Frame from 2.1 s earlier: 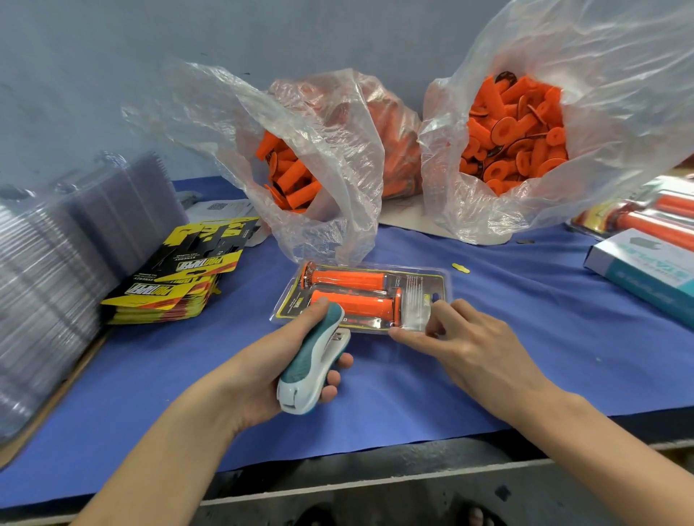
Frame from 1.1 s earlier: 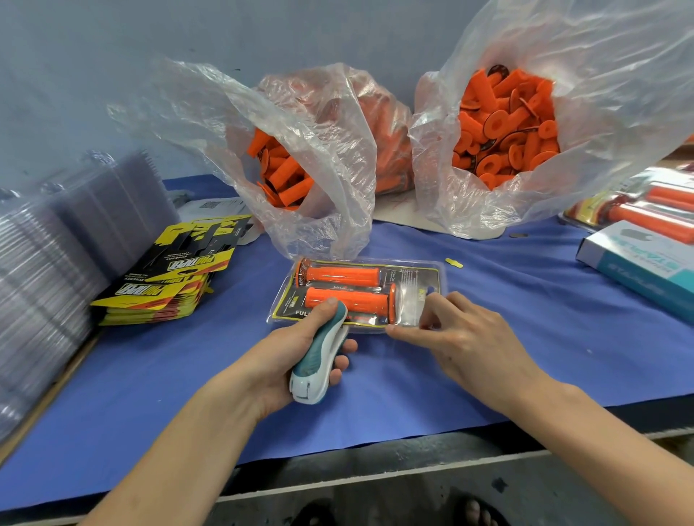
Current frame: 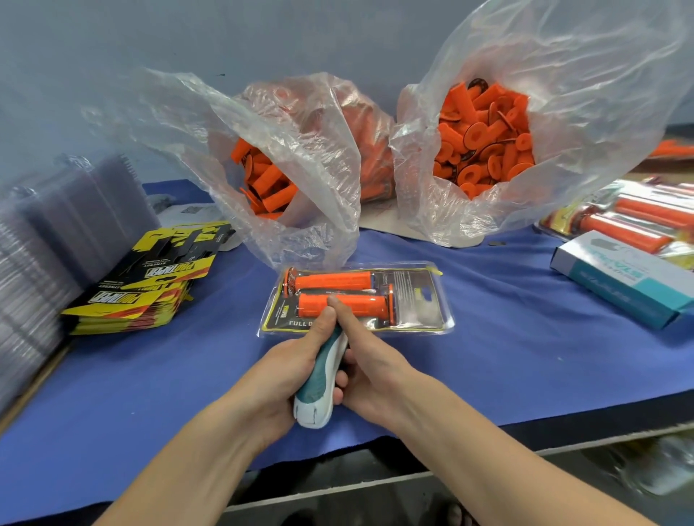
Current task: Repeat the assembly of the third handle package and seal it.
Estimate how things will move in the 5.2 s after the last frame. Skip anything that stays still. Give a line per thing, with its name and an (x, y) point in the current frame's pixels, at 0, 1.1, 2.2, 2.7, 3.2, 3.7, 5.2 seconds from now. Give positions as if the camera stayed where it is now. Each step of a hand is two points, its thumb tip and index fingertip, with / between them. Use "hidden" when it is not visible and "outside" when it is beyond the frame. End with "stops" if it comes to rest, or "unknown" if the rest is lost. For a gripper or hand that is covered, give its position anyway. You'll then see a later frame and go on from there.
teal and white stapler: (321, 375) (186, 373) (174, 360) stops
blister package of orange handle grips: (357, 299) (358, 303) (367, 301) (355, 283) (353, 277) (347, 280) (359, 336)
left hand: (339, 305)/(360, 354) (236, 331)/(209, 358) (330, 346)/(320, 344) (285, 307)/(298, 307) (319, 305)/(321, 324) (307, 295)/(313, 305) (272, 305)/(277, 319)
right hand: (322, 298)/(320, 341) (331, 332)/(324, 336) (347, 329)/(337, 322) (386, 302)/(377, 292) (405, 281)/(390, 281) (400, 280)/(395, 285) (415, 288)/(407, 315)

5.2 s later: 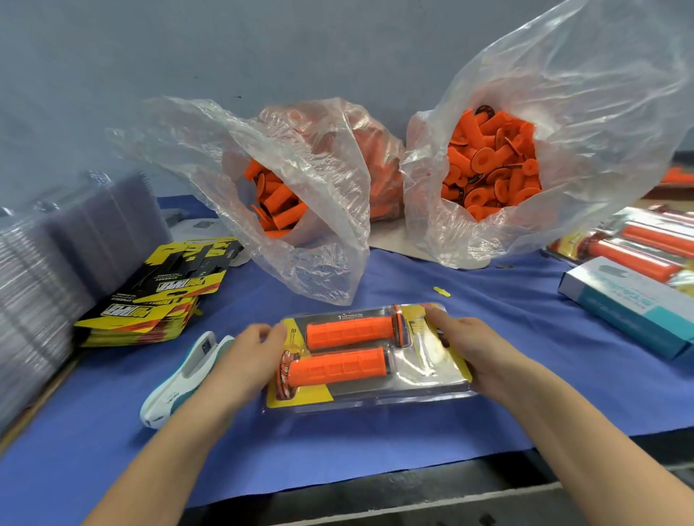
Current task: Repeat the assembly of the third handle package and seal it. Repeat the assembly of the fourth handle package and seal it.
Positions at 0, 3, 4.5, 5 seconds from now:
left hand: (281, 324)/(285, 337) (296, 294)/(303, 288) outside/(33, 191) outside/(17, 200)
right hand: (423, 310)/(415, 337) (307, 277)/(302, 272) (247, 294)/(239, 257) (242, 299)/(236, 258)

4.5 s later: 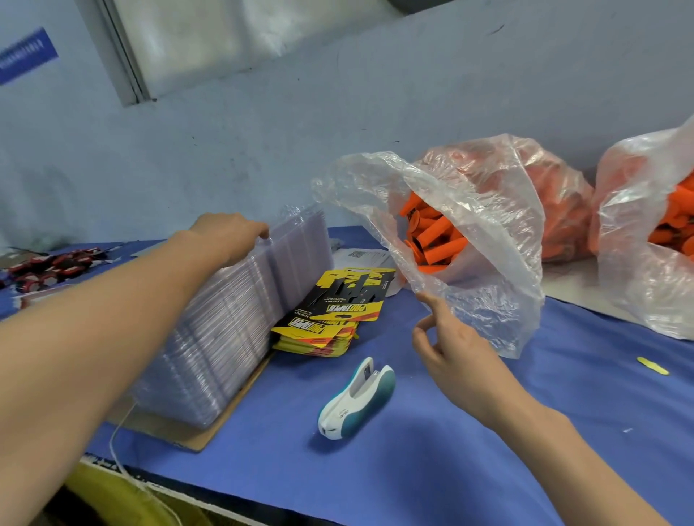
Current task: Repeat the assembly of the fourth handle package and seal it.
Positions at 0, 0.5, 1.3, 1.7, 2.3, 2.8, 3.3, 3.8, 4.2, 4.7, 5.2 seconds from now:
clear plastic clamshell: (244, 247) (244, 246) (239, 237) (239, 236) (223, 99) (218, 241) (235, 244) (248, 242) (216, 254) (211, 259) (210, 258)
left hand: (243, 229)/(264, 228) (248, 237)/(255, 234) (232, 231)/(227, 222) (247, 230)/(224, 226) (242, 52)/(214, 65) (266, 233)/(255, 226) (270, 250)/(255, 247) (256, 238)/(261, 236) (224, 245)/(222, 232) (207, 246)/(220, 244) (220, 253)/(224, 258)
right hand: (417, 332)/(411, 295) (413, 336)/(409, 295) (418, 341)/(411, 299) (414, 346)/(407, 305) (444, 300)/(442, 264) (411, 325)/(410, 284) (382, 321)/(378, 291) (267, 246)/(262, 253) (241, 236)/(240, 244) (218, 267)/(218, 265) (216, 271)/(217, 271)

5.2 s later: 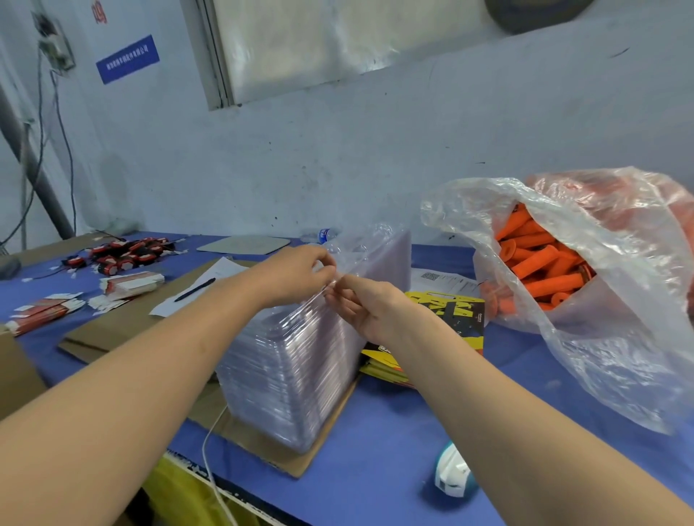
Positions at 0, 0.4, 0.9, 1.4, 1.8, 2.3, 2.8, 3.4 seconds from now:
clear plastic clamshell: (322, 273) (320, 274) (320, 272) (320, 271) (321, 271) (300, 246) (357, 111) (667, 383)
left hand: (333, 269)/(335, 274) (339, 288)/(330, 274) (335, 284)/(332, 272) (335, 282)/(331, 269) (333, 281)/(322, 275) (292, 209)/(289, 202) (311, 82)/(307, 96) (511, 294)/(511, 306)
right hand: (328, 288)/(327, 287) (334, 272)/(326, 282) (333, 286)/(328, 281) (332, 289)/(329, 282) (330, 285)/(327, 286) (326, 290)/(331, 288) (425, 186)/(422, 219) outside

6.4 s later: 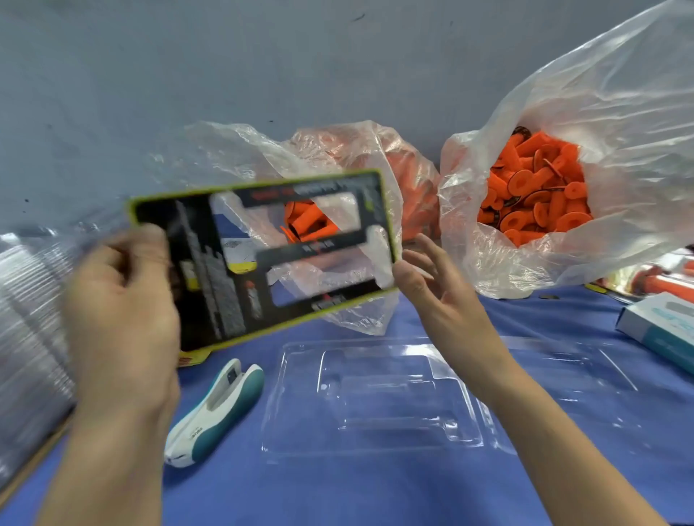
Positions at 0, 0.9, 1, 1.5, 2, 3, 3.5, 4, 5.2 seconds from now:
black and yellow insert card: (266, 258) (386, 333) (386, 334) (362, 325) (358, 386) (371, 395) (372, 392) (374, 390) (367, 394)
left hand: (136, 220)/(169, 247) (279, 356)/(290, 346) (279, 359)/(290, 349) (265, 308)/(272, 308) (282, 354)/(283, 371) (297, 365)/(299, 354) (307, 363)/(305, 351) (354, 375)/(350, 339) (331, 419)/(328, 363)
right hand: (402, 267)/(406, 232) (456, 329)/(464, 325) (458, 333)/(466, 331) (472, 312)/(456, 325) (463, 324)/(458, 328) (451, 362)/(438, 361) (416, 376)/(408, 358) (373, 411)/(366, 366) (390, 430)/(388, 352)

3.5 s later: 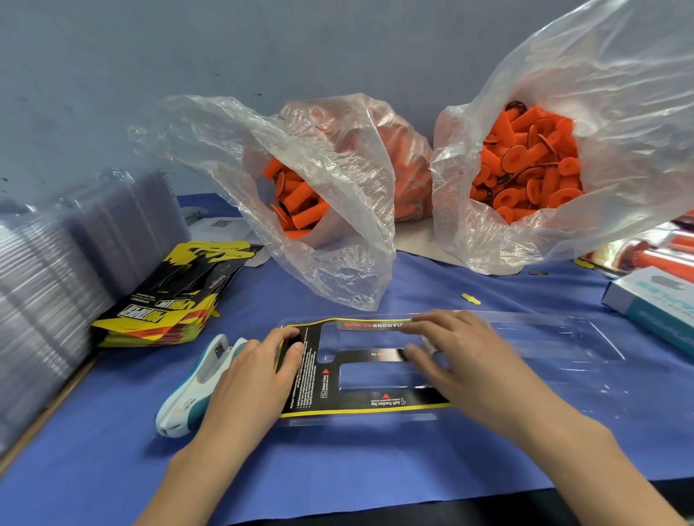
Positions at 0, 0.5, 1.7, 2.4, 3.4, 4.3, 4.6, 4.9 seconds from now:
clear plastic clamshell: (461, 363) (462, 357) (461, 354) (466, 362) (466, 367) (477, 375) (474, 376) (470, 375)
black and yellow insert card: (363, 365) (365, 363) (358, 368) (374, 373) (368, 373) (376, 378) (374, 379) (369, 378)
left hand: (298, 337)/(296, 327) (344, 348)/(341, 314) (321, 390)/(319, 337) (274, 359)/(290, 379) (317, 365)/(289, 351) (314, 369)/(292, 355) stops
right hand: (405, 348)/(398, 331) (363, 382)/(357, 339) (379, 400)/(378, 326) (324, 381)/(326, 324) (354, 364)/(350, 326) (457, 345)/(438, 339) (462, 351)/(437, 340) (453, 381)/(424, 342)

